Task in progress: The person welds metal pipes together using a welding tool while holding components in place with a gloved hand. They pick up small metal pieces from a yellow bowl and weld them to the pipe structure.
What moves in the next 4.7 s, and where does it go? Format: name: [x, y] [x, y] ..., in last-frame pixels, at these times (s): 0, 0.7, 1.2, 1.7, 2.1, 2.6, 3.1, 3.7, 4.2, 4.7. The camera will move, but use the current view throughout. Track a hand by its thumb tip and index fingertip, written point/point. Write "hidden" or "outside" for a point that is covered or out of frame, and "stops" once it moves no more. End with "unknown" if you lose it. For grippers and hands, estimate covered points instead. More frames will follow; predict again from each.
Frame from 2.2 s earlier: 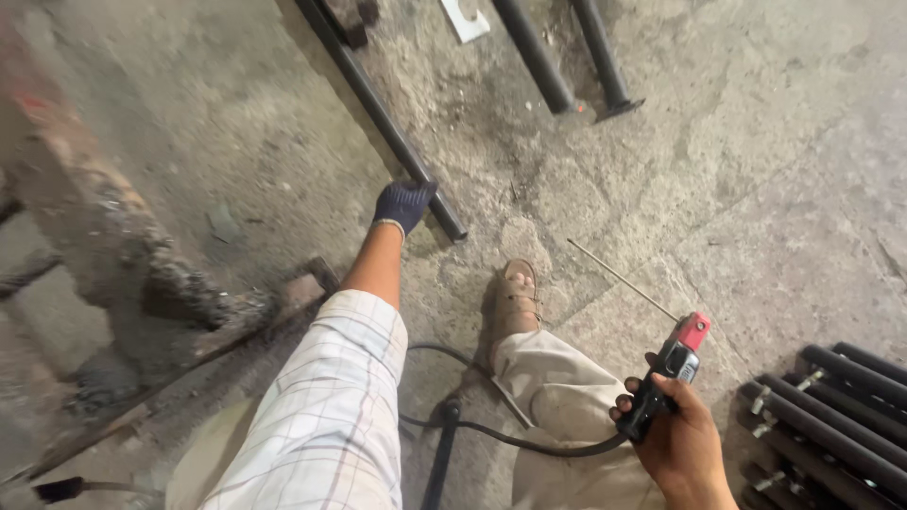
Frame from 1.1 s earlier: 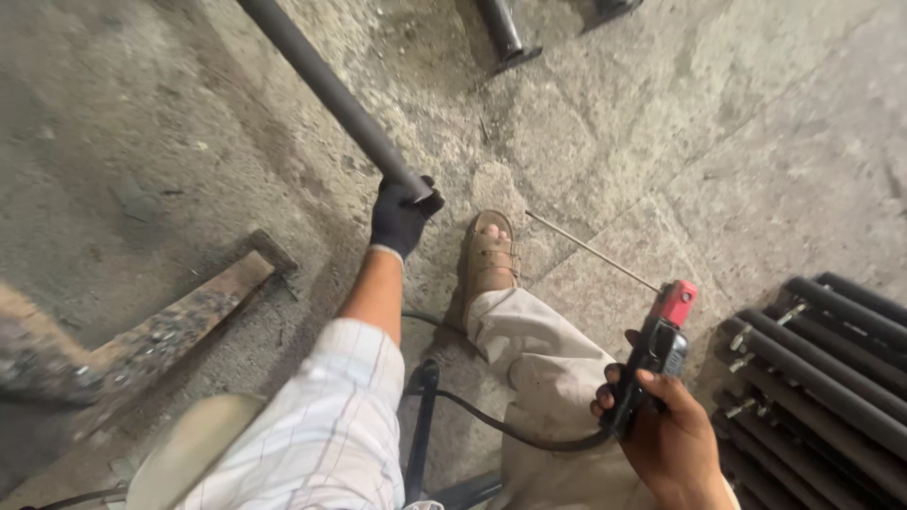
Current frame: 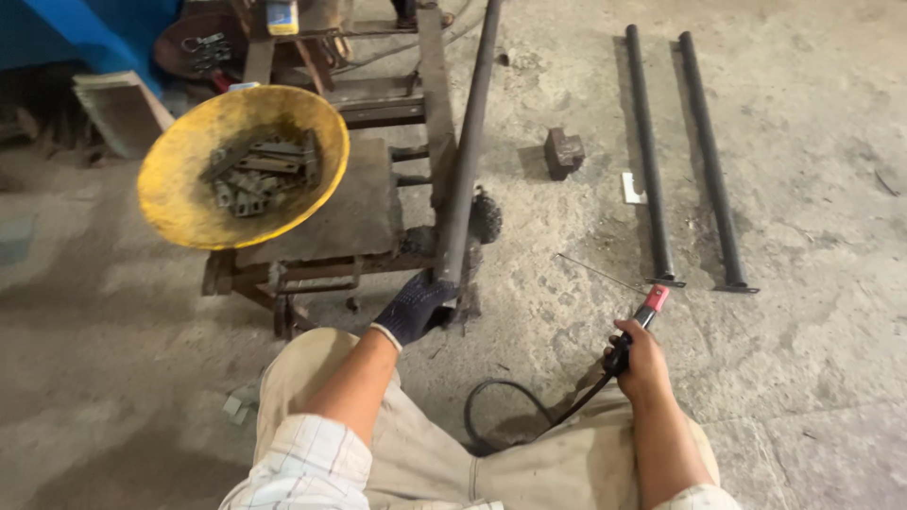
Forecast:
dark metal pipe: [471, 135] [482, 135] [445, 139] [440, 165] [448, 195] [444, 220] [449, 219] [460, 259] stops
red and black welding electrode holder: [636, 329] [618, 297] [619, 299] [620, 292] [621, 282] [622, 279] [622, 278] [634, 289] [629, 292] [622, 284]
left hand: [459, 285]/[462, 279] [509, 311]/[492, 285] [505, 297]/[499, 287] [465, 266]/[474, 263] [459, 256]/[463, 254] [449, 241]/[453, 240] [442, 236]/[444, 260] [275, 192]/[267, 191] [343, 171]/[329, 168] [368, 204]/[364, 202]
right hand: [620, 318]/[622, 324] [597, 291]/[606, 293] [599, 293]/[607, 296] [600, 287]/[606, 292] [601, 280]/[609, 282] [604, 279]/[612, 279] [603, 280]/[613, 281] [615, 286]/[624, 289] [609, 292]/[618, 291] [605, 286]/[613, 286]

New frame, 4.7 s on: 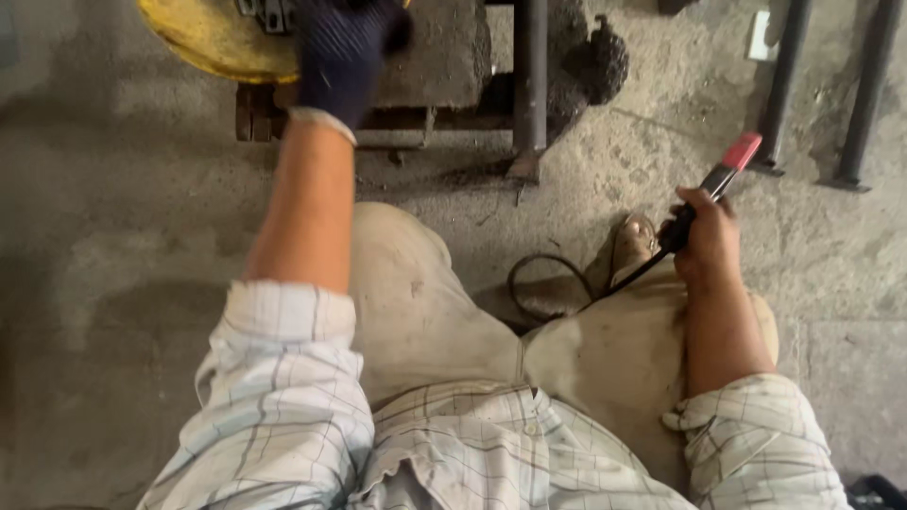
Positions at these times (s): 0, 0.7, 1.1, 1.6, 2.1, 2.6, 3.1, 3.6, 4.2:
red and black welding electrode holder: [709, 191] [672, 184] [622, 225] [610, 225] [606, 236] [601, 230] [598, 226] [606, 225] [637, 211]
left hand: [409, 24]/[402, 21] [482, 144]/[486, 139] [486, 144]/[486, 143] [483, 142]/[482, 142] [486, 139]/[484, 134] [482, 142]/[483, 136] [498, 145]/[494, 137] [498, 140]/[491, 127] [490, 145]/[482, 139]
right hand: [686, 190]/[695, 192] [630, 230]/[706, 175] [586, 268]/[647, 211] [574, 272]/[634, 213] [565, 274]/[607, 221] [564, 272]/[619, 213] [565, 270]/[618, 211] [569, 268]/[610, 219] [590, 266]/[665, 208]

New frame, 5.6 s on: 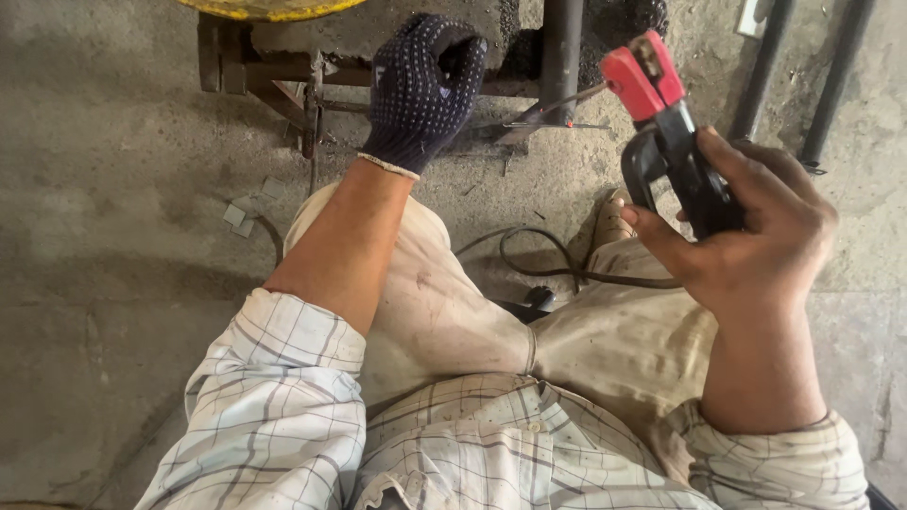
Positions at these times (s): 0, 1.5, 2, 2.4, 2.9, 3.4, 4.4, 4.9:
red and black welding electrode holder: [676, 142] [689, 110] [690, 107] [705, 96] [729, 112] [727, 121] [723, 125] [716, 131]
left hand: [479, 41]/[469, 44] [491, 23]/outside [492, 24]/outside [480, 28]/outside [475, 26]/outside [476, 27]/outside stops
right hand: [638, 206]/[712, 141] [654, 176]/[709, 90] [656, 179]/[716, 97] [668, 157]/[732, 100] [693, 172]/[765, 110] [694, 174]/[738, 115] [691, 172]/[730, 135] [685, 177]/[716, 141]

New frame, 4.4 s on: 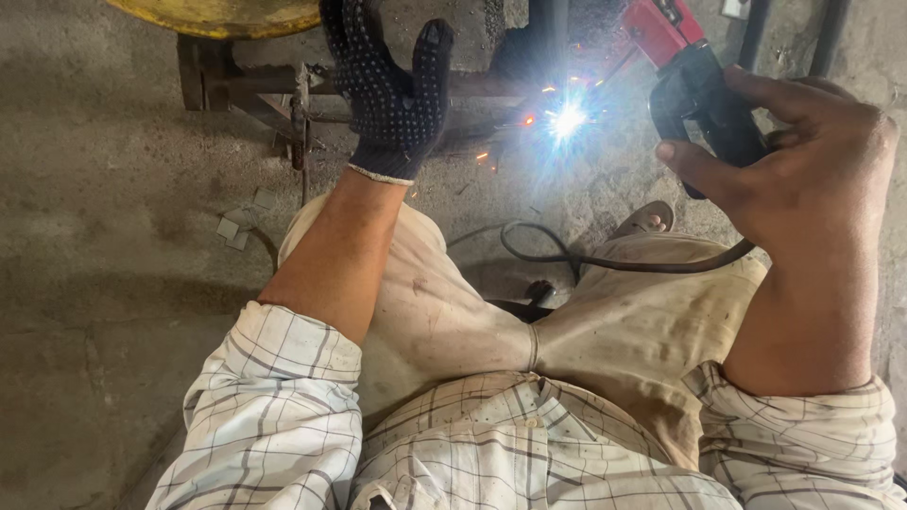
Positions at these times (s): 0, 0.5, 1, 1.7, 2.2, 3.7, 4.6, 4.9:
dark metal pipe: [548, 50] [548, 50] [548, 50] [548, 50] [548, 50] [548, 50] [548, 50] outside
red and black welding electrode holder: [697, 93] [690, 100] [767, 89] [615, 229] [601, 227] [608, 228] [705, 195] [671, 198]
small flat metal plate: [536, 118] [536, 118] [536, 118] [536, 118] [536, 118] [536, 118] [536, 118] [506, 122]
left hand: [437, 34]/outside [442, 36]/outside [431, 38]/outside [413, 41]/[340, 0] [417, 33]/outside [429, 31]/outside [446, 61]/outside [498, 18]/outside
right hand: [672, 145]/[706, 102] [667, 151]/[692, 110] [698, 138]/[762, 72] [583, 253]/[633, 204] [578, 253]/[622, 203] [584, 246]/[627, 198] [732, 188]/[698, 186] [693, 181]/[663, 191]

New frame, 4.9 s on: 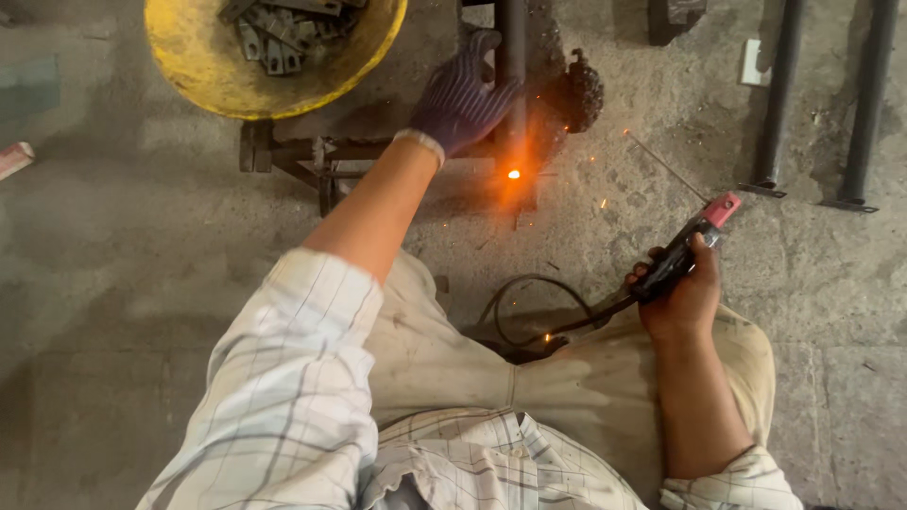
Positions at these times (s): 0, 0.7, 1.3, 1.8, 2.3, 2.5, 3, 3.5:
dark metal pipe: [512, 74] outside outside [884, 21] stops
red and black welding electrode holder: [685, 249] [704, 302] [702, 348] [702, 356] [682, 316] [665, 283] [538, 172] [270, 28]
small flat metal plate: [516, 176] [511, 167] [783, 197] outside outside outside outside hidden
left hand: [518, 86]/[492, 34] [518, 22]/outside [762, 28]/outside [780, 124]/[771, 81] [579, 173]/[583, 137] [558, 178]/[556, 144] [529, 232]/[520, 220] [281, 28]/[268, 37]
right hand: [705, 234]/[677, 243] [709, 284]/[702, 284] [706, 335]/[699, 336] [708, 341]/[700, 342] [677, 303]/[675, 302] [663, 279]/[669, 267] [538, 208]/[555, 156] [453, 212]/[449, 164]

